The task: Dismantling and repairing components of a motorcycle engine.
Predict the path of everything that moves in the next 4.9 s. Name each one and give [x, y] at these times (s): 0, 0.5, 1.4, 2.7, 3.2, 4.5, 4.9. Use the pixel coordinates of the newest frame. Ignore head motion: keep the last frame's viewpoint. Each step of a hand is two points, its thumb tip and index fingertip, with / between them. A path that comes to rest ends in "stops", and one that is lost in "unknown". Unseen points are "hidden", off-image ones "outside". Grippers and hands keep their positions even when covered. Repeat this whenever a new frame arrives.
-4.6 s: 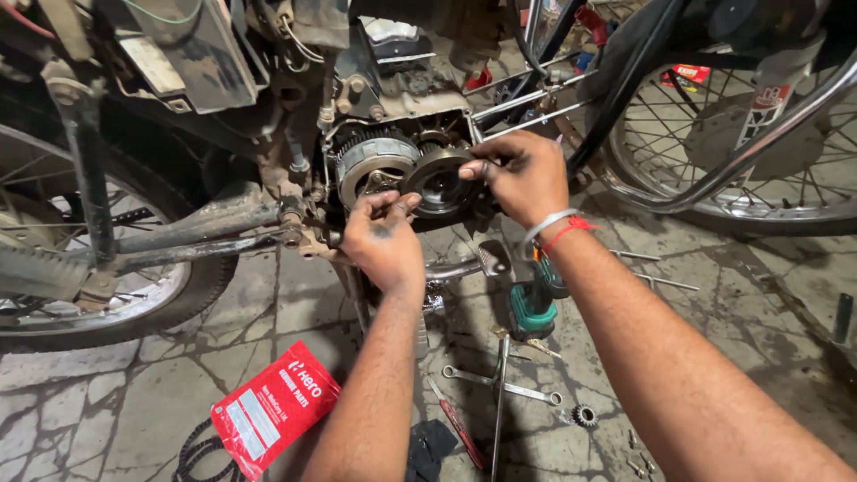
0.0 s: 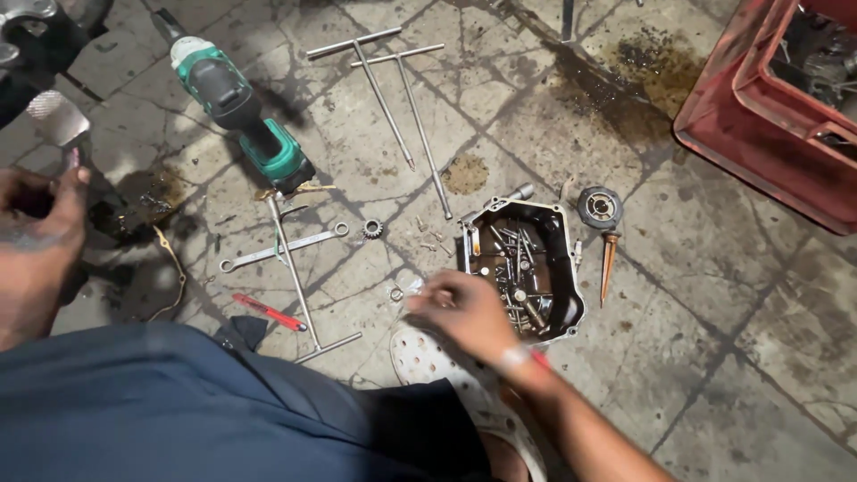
dark grey rag: [245, 332] hidden hidden [20, 368] [98, 320] [278, 336] [213, 366]
left hand: [75, 190]/[66, 217] [96, 190]/[72, 201] outside outside [98, 265]/[134, 245] [181, 332]/[190, 319] [181, 327]/[167, 327]
right hand: [420, 305]/[429, 304] [405, 307]/[405, 303] outside outside [30, 209]/[31, 174] [263, 279]/[259, 272] [347, 309]/[374, 302]

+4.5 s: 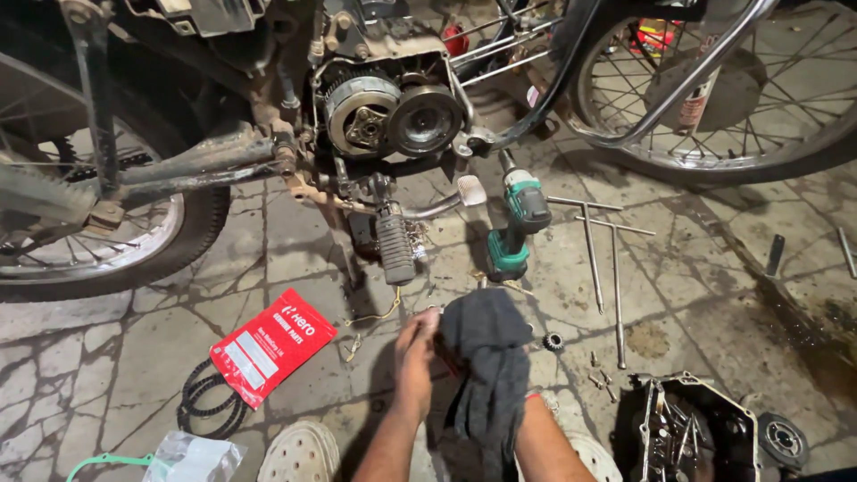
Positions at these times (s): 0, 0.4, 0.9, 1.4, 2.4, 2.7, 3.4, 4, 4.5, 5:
dark grey rag: [487, 368] [476, 364] [519, 313] [496, 302] [424, 212] [412, 214] [455, 173] [444, 161] [428, 171] [489, 150]
left hand: [432, 328]/[433, 322] [468, 326]/[449, 321] [509, 281]/[526, 250] [489, 254]/[524, 202] [395, 162]/[440, 79] [394, 125]/[446, 80] [401, 151]/[442, 78] [402, 153]/[441, 79] [383, 123]/[444, 79] [407, 153]/[427, 63]
right hand: [495, 320]/[487, 314] [523, 377]/[542, 383] [553, 357]/[561, 354] [504, 282]/[492, 262] [454, 164]/[463, 156] [431, 181]/[434, 165] [478, 158]/[480, 147] [455, 166]/[460, 164] [430, 167]/[419, 151] [514, 130]/[516, 120]

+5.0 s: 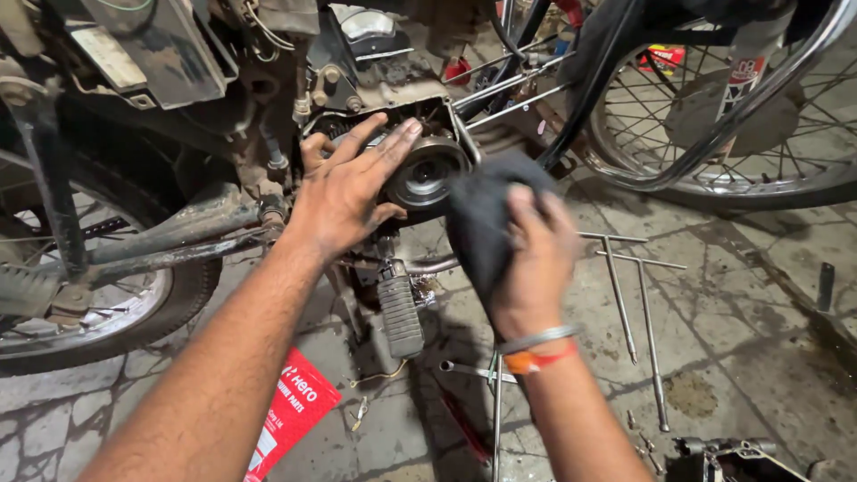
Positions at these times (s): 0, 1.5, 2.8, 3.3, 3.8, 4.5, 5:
dark grey rag: [489, 221] [441, 206] [450, 228] [458, 205] [454, 193] [435, 214] [512, 223]
left hand: [399, 221]/[414, 129] [377, 188]/[430, 136] [405, 221]/[430, 132] [400, 220]/[432, 134] [401, 220]/[430, 135] [404, 219]/[433, 133] [414, 224]/[433, 135]
right hand: [515, 200]/[517, 185] [418, 272]/[416, 232] [465, 202]/[469, 192] [421, 192]/[433, 177] [436, 214]/[437, 184] [440, 195]/[441, 178] [508, 230]/[543, 170]

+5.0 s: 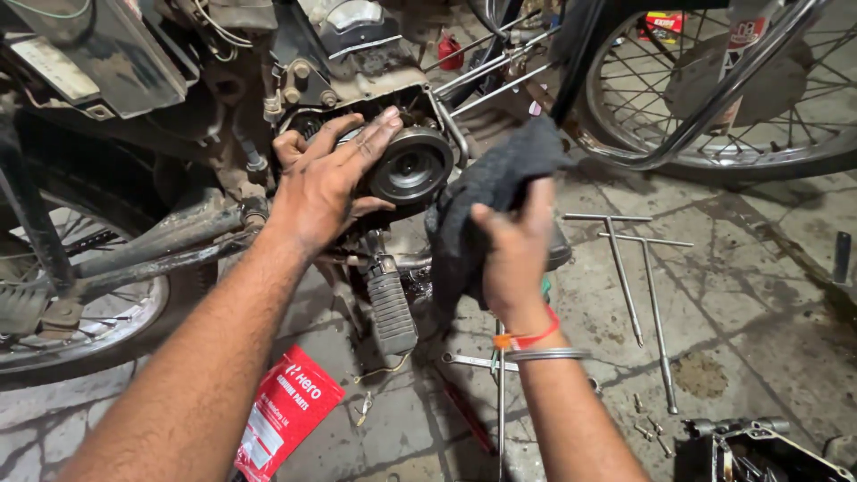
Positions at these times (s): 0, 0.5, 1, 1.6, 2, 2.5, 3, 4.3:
dark grey rag: [485, 208] [457, 189] [416, 202] [469, 257] [468, 231] [420, 232] [448, 205] [435, 208]
left hand: [386, 214]/[395, 119] [374, 213]/[393, 120] [377, 211]/[393, 117] [382, 215]/[390, 120] [378, 213]/[392, 119] [360, 185]/[394, 120] [378, 203]/[396, 112] [370, 201]/[401, 116]
right hand: [481, 215]/[515, 149] [409, 246]/[423, 184] [422, 195]/[440, 145] [519, 217]/[504, 207] [465, 221]/[451, 199] [384, 237]/[396, 212] [429, 216]/[431, 200] [380, 193]/[388, 179]

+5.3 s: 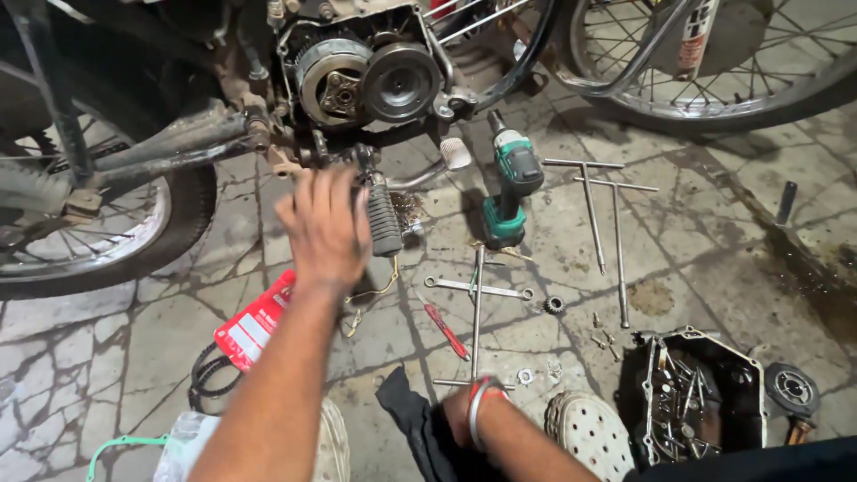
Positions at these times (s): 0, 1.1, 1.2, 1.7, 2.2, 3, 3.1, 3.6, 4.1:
dark grey rag: [418, 422] outside outside outside hidden hidden hidden hidden hidden
small silver washer: [525, 376] [525, 376] [525, 376] hidden hidden [411, 90] [399, 82] [392, 80] hidden
left hand: [360, 198]/[348, 168] [393, 380]/[374, 376] [391, 381]/[375, 378] [389, 376]/[370, 374] [482, 300]/[479, 292] [411, 126]/[389, 97] [409, 126]/[389, 88] [408, 147]/[386, 69] [407, 143]/[379, 73]
right hand: [467, 437]/[467, 427] [414, 457]/[417, 447] [450, 397]/[452, 391] [525, 380]/[531, 361] [528, 261]/[527, 272] [418, 97]/[417, 103] [412, 89]/[413, 91] [402, 79]/[410, 81] [394, 90]/[399, 79]

